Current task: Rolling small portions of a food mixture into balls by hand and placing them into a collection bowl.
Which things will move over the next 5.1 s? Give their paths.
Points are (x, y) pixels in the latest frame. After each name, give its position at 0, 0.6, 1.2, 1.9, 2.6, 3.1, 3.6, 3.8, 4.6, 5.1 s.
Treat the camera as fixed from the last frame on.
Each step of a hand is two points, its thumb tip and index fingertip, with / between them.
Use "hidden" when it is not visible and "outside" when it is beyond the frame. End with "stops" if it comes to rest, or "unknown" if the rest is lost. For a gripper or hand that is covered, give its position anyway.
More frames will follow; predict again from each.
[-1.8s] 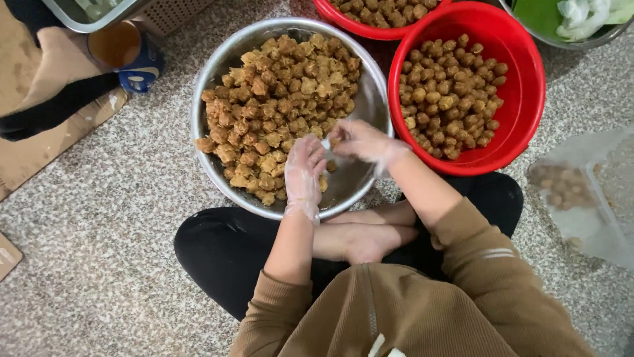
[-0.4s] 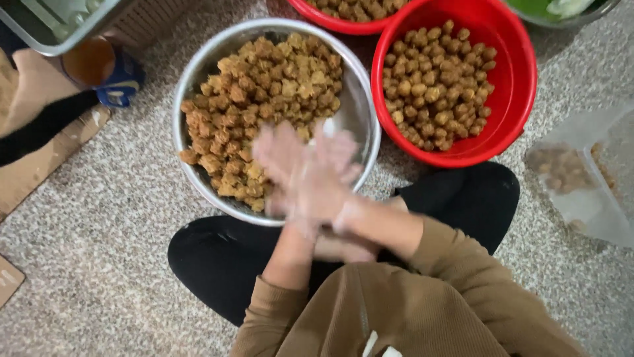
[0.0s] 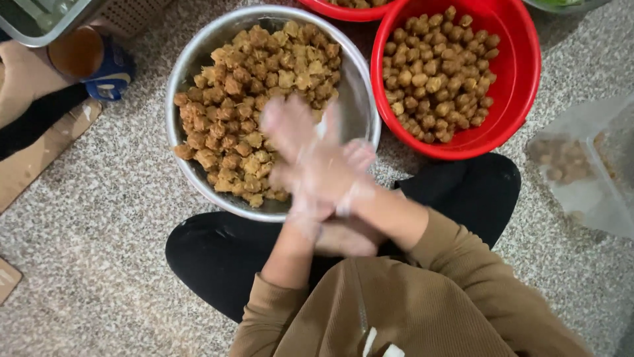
brown food ball: hidden hidden hidden (304, 162) hidden hidden hidden hidden (333, 163) hidden
left hand: (319, 155)/(339, 138) (308, 146)/(324, 132) (292, 141)/(311, 134) (289, 139)/(303, 133) (283, 165)/(306, 126) (287, 147)/(310, 132) (313, 161)/(313, 132) (287, 148)/(313, 132) (314, 152)/(335, 136) (246, 138)/(271, 124)
right hand: (273, 178)/(266, 126) (325, 157)/(319, 126) (410, 102)/(436, 75) (314, 163)/(317, 145) (281, 158)/(284, 111) (288, 156)/(287, 110) (275, 185)/(269, 135) (289, 158)/(289, 112) (323, 173)/(328, 151) (317, 180)/(323, 173)

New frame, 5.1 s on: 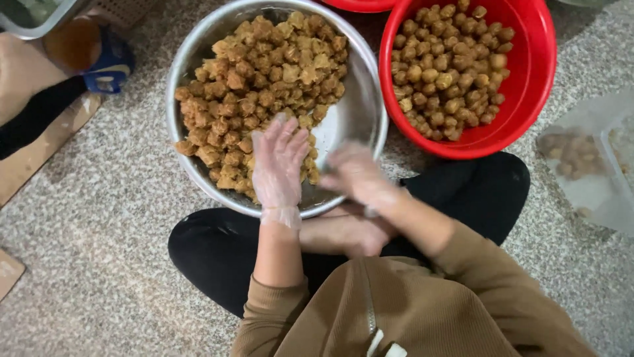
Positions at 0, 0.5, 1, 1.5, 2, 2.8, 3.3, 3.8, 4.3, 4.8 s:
brown food ball: hidden (324, 158) (335, 144) (339, 148) hidden hidden hidden hidden (325, 155) (448, 89)
left hand: (253, 133)/(279, 118) (296, 132)/(315, 128) (321, 136)/(320, 132) (334, 145)/(333, 140) (323, 146)/(328, 127) (290, 143)/(313, 128) (305, 155)/(325, 118) (291, 147)/(307, 132) (315, 147)/(328, 126) (279, 133)/(305, 119)
right hand: (325, 175)/(331, 168) (330, 172)/(334, 157) (337, 155)/(338, 136) (336, 157)/(335, 140) (320, 148)/(322, 104) (289, 164)/(298, 99) (292, 211)/(279, 152) (279, 191)/(283, 134) (328, 155)/(326, 114) (413, 103)/(437, 74)

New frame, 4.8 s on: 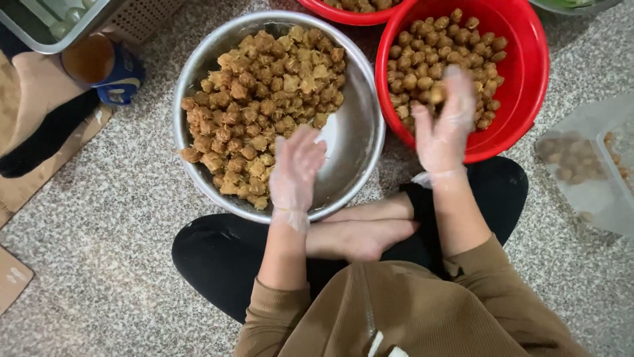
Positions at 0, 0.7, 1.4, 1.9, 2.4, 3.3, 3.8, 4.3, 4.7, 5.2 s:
left hand: (277, 140)/(302, 127) (283, 138)/(294, 132) (282, 201)/(305, 137) (291, 165)/(317, 127) (277, 164)/(291, 147) (270, 147)/(306, 130) (262, 146)/(281, 133) (296, 145)/(329, 133) (273, 156)/(287, 149) (282, 155)/(321, 125)
right hand: (404, 108)/(425, 80) (328, 160)/(329, 157) (272, 229)/(257, 149) (295, 164)/(281, 115) (285, 194)/(281, 143) (359, 127)/(374, 118) (322, 144)/(316, 120) (296, 207)/(277, 142) (277, 226)/(259, 155) (273, 169)/(269, 115)

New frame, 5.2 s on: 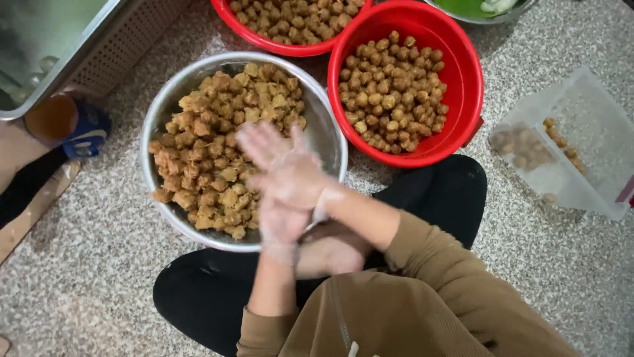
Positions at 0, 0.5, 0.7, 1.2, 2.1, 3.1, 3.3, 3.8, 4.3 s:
brown food ball: hidden (293, 178) (306, 177) hidden hidden hidden hidden hidden hidden
left hand: (251, 180)/(287, 147) (281, 167)/(289, 157) (283, 169)/(298, 152) (254, 170)/(272, 157) (270, 169)/(295, 155) (269, 173)/(287, 154) (273, 170)/(303, 150) (272, 171)/(295, 152) (257, 167)/(282, 150)
right hand: (246, 195)/(236, 144) (292, 166)/(278, 142) (299, 186)/(296, 165) (309, 146)/(306, 150) (266, 197)/(263, 147) (274, 177)/(272, 140) (261, 216)/(243, 178) (290, 187)/(282, 137) (351, 133)/(363, 127)

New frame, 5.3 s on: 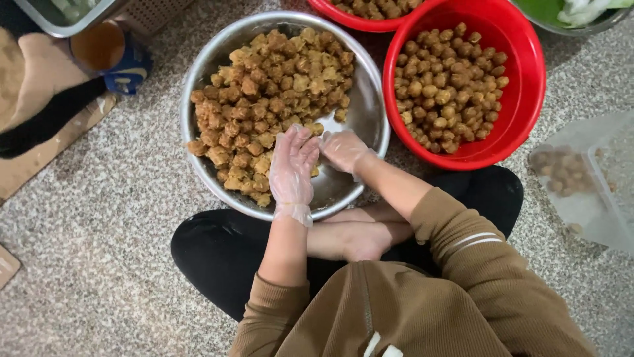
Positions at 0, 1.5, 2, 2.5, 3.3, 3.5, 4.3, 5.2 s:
brown food ball: hidden hidden hidden hidden (450, 87) (446, 66) hidden hidden
left hand: (280, 135)/(294, 126) (277, 151)/(298, 131) (285, 141)/(309, 129) (289, 142)/(313, 130) (283, 141)/(305, 130) (292, 137)/(314, 133) (307, 136)/(325, 133) (299, 161)/(334, 129)
right hand: (332, 151)/(332, 151) (287, 173)/(292, 112) (273, 207)/(269, 149) (294, 133)/(294, 112) (427, 85)/(464, 54) (343, 116)/(340, 129) (307, 151)/(312, 117) (286, 209)/(271, 166)

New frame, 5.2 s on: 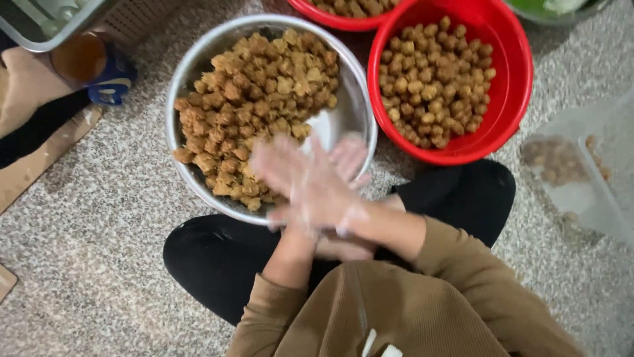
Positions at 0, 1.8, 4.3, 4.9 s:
left hand: (285, 167)/(320, 133) (305, 157)/(315, 142) (282, 158)/(293, 139) (319, 148)/(331, 135)
right hand: (272, 218)/(254, 175) (297, 168)/(290, 128) (285, 177)/(277, 133) (292, 147)/(291, 103)

